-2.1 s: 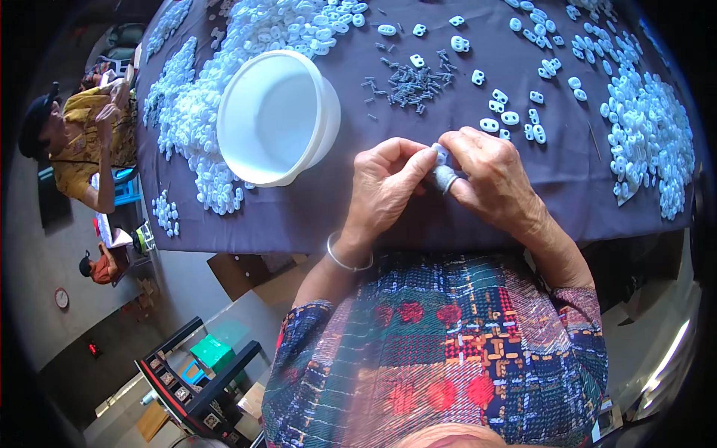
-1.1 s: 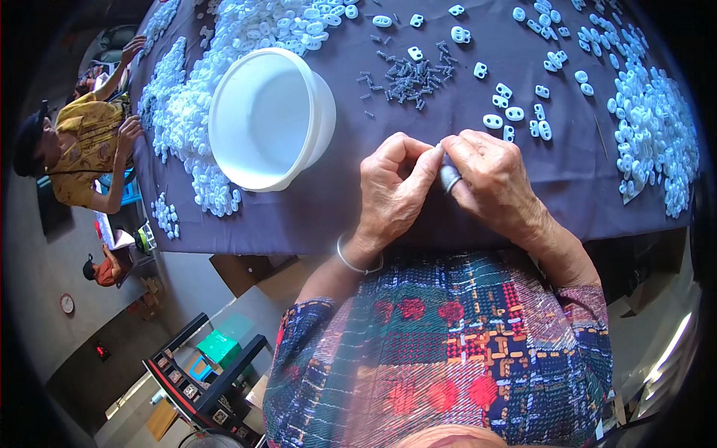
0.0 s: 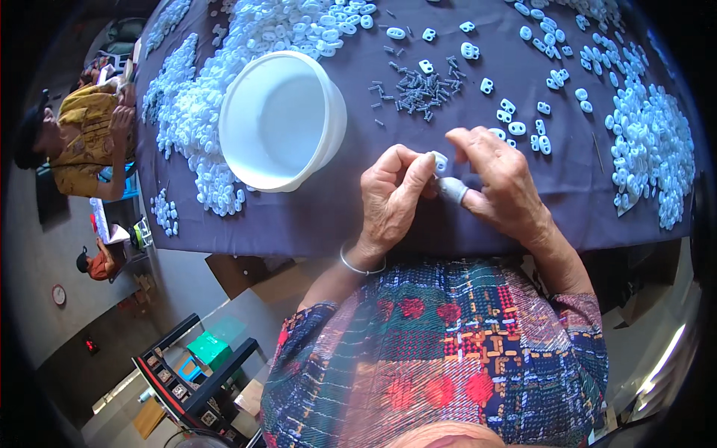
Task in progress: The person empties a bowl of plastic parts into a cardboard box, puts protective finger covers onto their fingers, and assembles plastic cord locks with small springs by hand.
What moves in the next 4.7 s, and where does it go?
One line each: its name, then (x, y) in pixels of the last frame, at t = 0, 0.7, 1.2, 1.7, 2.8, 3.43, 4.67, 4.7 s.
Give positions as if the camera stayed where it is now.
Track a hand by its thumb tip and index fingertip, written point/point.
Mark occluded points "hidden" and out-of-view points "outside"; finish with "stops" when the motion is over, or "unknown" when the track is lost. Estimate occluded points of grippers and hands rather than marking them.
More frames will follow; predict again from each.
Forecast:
white plastic bowl: (282, 121) (280, 116) (293, 134) (277, 125) stops
assembled white cord lock: (439, 161) (378, 164) (333, 169) (295, 136) stops
white cord lock plunger: (426, 66) (426, 66) (426, 66) (426, 66) hidden (444, 152) (477, 153) (477, 154)
left hand: (435, 166)/(432, 169) (316, 164)/(306, 158) (311, 205)/(310, 199) (327, 191)/(303, 166) (422, 152)/(441, 157) (426, 147)/(435, 143) (404, 132)/(397, 127) (415, 139)/(408, 132)
right hand: (452, 178)/(450, 148) (487, 132)/(483, 108) (494, 130)/(488, 105) (504, 109)/(492, 84) (456, 169)/(439, 166) (448, 169)/(447, 154) (491, 156)/(489, 144) (489, 158)/(488, 147)

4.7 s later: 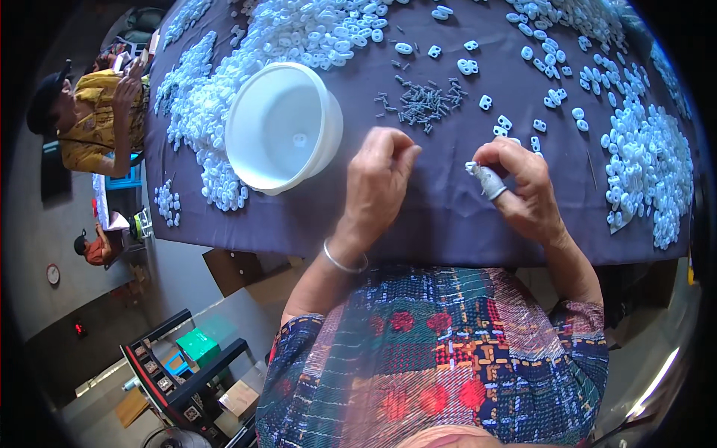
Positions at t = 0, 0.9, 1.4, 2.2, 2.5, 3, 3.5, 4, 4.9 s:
white cord lock plunger: (470, 167) (465, 170) (467, 166) (466, 166) (529, 114) (507, 135) (484, 156) (485, 156) (480, 163)
white oval cord lock shell: (490, 149) (490, 149) (490, 149) (490, 149) (490, 149) (459, 150) (448, 157) (440, 171) (443, 173)
small metal spring: hidden (453, 171) (455, 173) (497, 132) (515, 114) (493, 139) (470, 163) (472, 162) (466, 169)
left hand: (413, 150)/(406, 143) (451, 180)/(445, 160) (441, 164)/(438, 153) (457, 178)/(452, 175) (457, 158)/(448, 141) (459, 158)/(452, 145) (434, 159)/(440, 142) (435, 179)/(443, 164) (435, 170)/(438, 158)
right hand: (483, 172)/(482, 161) (470, 181)/(469, 173) (466, 172)/(467, 173) (466, 171)/(463, 170) (529, 118)/(523, 117) (509, 137)/(506, 137) (480, 161)/(482, 159) (483, 160)/(484, 159) (477, 170)/(478, 165)

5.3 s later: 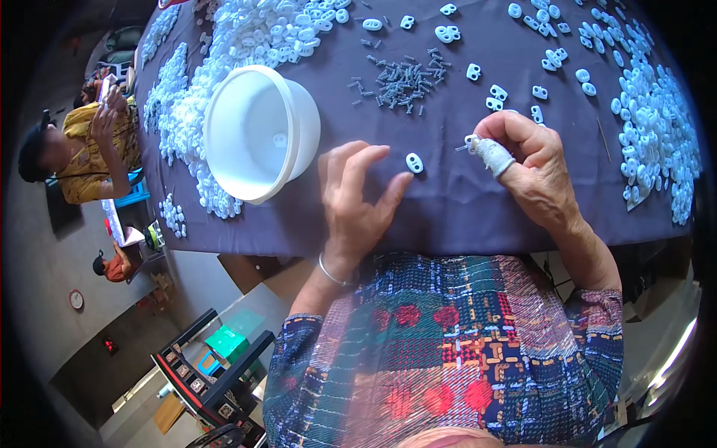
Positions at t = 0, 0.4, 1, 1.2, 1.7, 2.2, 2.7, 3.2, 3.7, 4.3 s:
white cord lock plunger: (470, 142) (465, 149) (458, 159) (456, 161) (456, 163) (454, 165) (453, 167) (450, 172) stops
white oval cord lock shell: (414, 162) (422, 165) (438, 169) (439, 170) (438, 172) (436, 172) (438, 174) stops
small metal spring: (460, 148) (455, 156) (450, 166) (450, 168) (449, 170) (447, 171) (448, 173) hidden hidden hidden
left hand: (403, 176)/(393, 158) (423, 174)/(413, 156) (436, 174)/(429, 158) (435, 175)/(430, 161) (434, 177)/(428, 163) (432, 178)/(427, 162) (436, 181)/(429, 165) (437, 181)/(432, 167) stops
right hand: (473, 148)/(476, 142) (467, 155)/(470, 151) (464, 164)/(464, 161) (462, 166)/(463, 163) (462, 168)/(463, 165) (460, 171)/(464, 166) (458, 174)/(461, 169) (458, 174)/(460, 169) (458, 175)/(460, 174) (458, 178)/(460, 176)

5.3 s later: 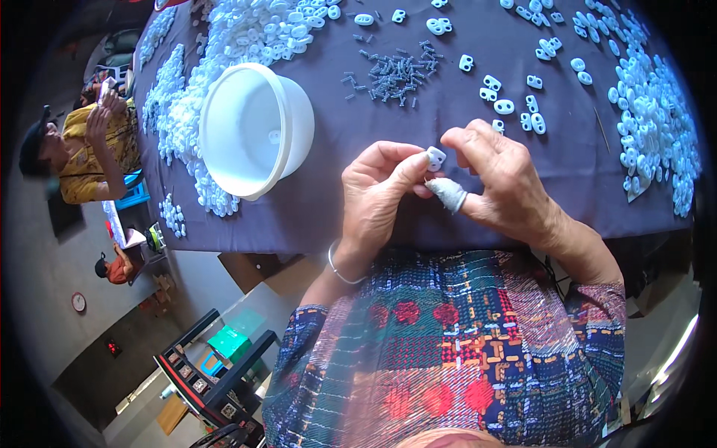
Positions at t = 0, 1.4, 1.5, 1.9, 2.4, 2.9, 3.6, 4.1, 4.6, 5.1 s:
white cord lock plunger: (438, 156) (444, 164) (444, 166) (441, 169) (440, 169) (441, 169) (440, 170) (443, 163) stops
white oval cord lock shell: (432, 160) (440, 167) (440, 169) (439, 171) (438, 172) (439, 171) (439, 173) (441, 166) (441, 172) (443, 172)
left hand: (421, 156)/(422, 152) (436, 168)/(435, 165) (435, 170)/(434, 166) (435, 172)/(434, 169) (434, 173)/(433, 171) (434, 175)/(435, 171) (435, 174)/(435, 169) (438, 171)/(435, 167) stops
right hand: (444, 178)/(448, 143) (452, 181)/(452, 160) (451, 183)/(452, 165) (450, 183)/(450, 169) (451, 188)/(453, 176) (450, 186)/(448, 172) unknown

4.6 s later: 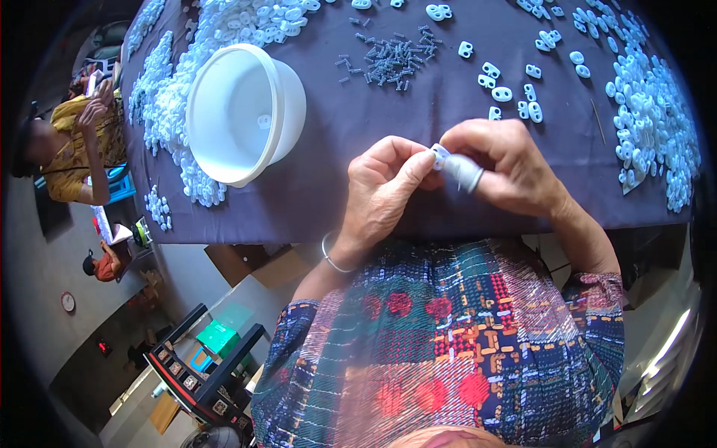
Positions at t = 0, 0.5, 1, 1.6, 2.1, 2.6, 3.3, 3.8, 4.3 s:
white cord lock plunger: (441, 152) (442, 149) (451, 135) (441, 133) stops
white oval cord lock shell: (437, 158) (439, 159) (427, 152) (422, 150) (397, 158) (398, 160) (406, 151) (414, 162) (413, 161)
long metal needle: (597, 121) (597, 121) (597, 121) (597, 121) (597, 121) (590, 113) (458, 163) (430, 168) (428, 165)
left hand: (428, 155)/(429, 154) (431, 153)/(434, 155) (418, 148)/(421, 145) (411, 145)/(418, 141) (390, 152)/(393, 147) (388, 155)/(394, 151) (388, 143)/(403, 141) (394, 154)/(413, 150) (395, 154)/(413, 149)
right hand: (450, 166)/(447, 148) (447, 148)/(450, 150) (454, 129)/(457, 138) (462, 133)/(457, 120) (453, 158)/(449, 133) (597, 123)/(600, 120) (475, 170)/(461, 157) (446, 172)/(443, 157) (449, 172)/(440, 158)

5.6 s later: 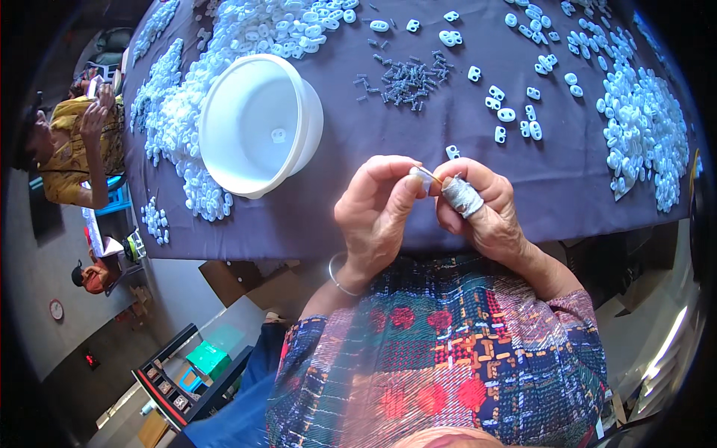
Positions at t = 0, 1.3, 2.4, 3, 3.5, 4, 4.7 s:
white cord lock plunger: (453, 152) (453, 152) (487, 139) (500, 146) (523, 149) (493, 161) (458, 171)
white oval cord lock shell: (420, 178) (441, 172) (398, 154) hidden hidden hidden (397, 125)
small metal spring: hidden (455, 125) (455, 125) (451, 125) (448, 125) (445, 140) (438, 166)
long metal needle: (437, 179) (573, 121) stops
left hand: (410, 177)/(413, 165) (432, 171)/(432, 162) (397, 155)/(392, 143) (452, 135)/(445, 126) (437, 130)/(433, 116) (443, 136)/(438, 125) (435, 175)/(426, 153)
right hand: (446, 188)/(434, 187) (584, 133)/(577, 105) (497, 141)/(496, 133) (510, 156)/(505, 145) (526, 155)/(523, 140) (500, 171)/(495, 155) (466, 175)/(460, 164)

